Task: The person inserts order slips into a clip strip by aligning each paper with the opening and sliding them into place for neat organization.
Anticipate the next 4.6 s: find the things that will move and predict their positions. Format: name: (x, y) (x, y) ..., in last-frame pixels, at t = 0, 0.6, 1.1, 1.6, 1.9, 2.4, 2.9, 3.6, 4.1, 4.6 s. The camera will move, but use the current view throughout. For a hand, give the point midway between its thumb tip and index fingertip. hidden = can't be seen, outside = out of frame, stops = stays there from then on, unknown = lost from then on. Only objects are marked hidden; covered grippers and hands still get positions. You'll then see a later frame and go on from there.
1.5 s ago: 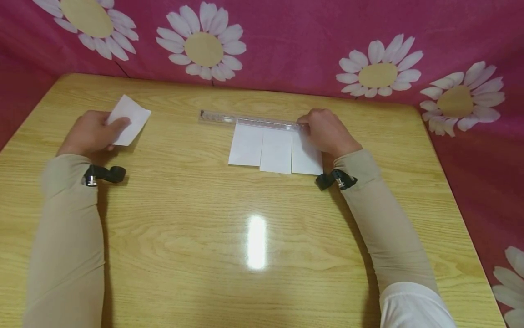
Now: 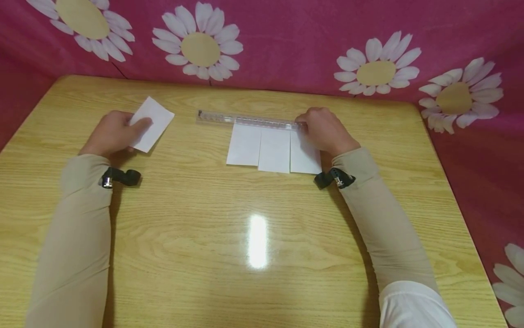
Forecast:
white paper order slip: (151, 124) (158, 126) (164, 127) (169, 127) (172, 127) (175, 126) (180, 126) (183, 127) (185, 127) (188, 129)
left hand: (156, 129) (163, 130) (169, 131) (174, 130) (176, 129) (179, 129) (184, 131) (186, 131) (189, 132) (193, 135)

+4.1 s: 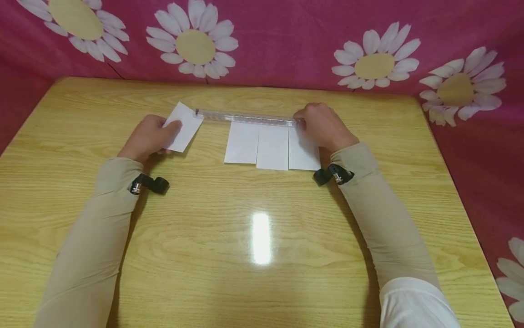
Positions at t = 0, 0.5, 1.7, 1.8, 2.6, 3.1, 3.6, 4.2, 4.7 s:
white paper order slip: (182, 127) (185, 129) (195, 132) (196, 132) (199, 133) (202, 133) (205, 133) (210, 134) (213, 133)
left hand: (186, 131) (191, 134) (201, 138) (202, 139) (205, 139) (208, 139) (210, 139) (215, 139) (218, 140)

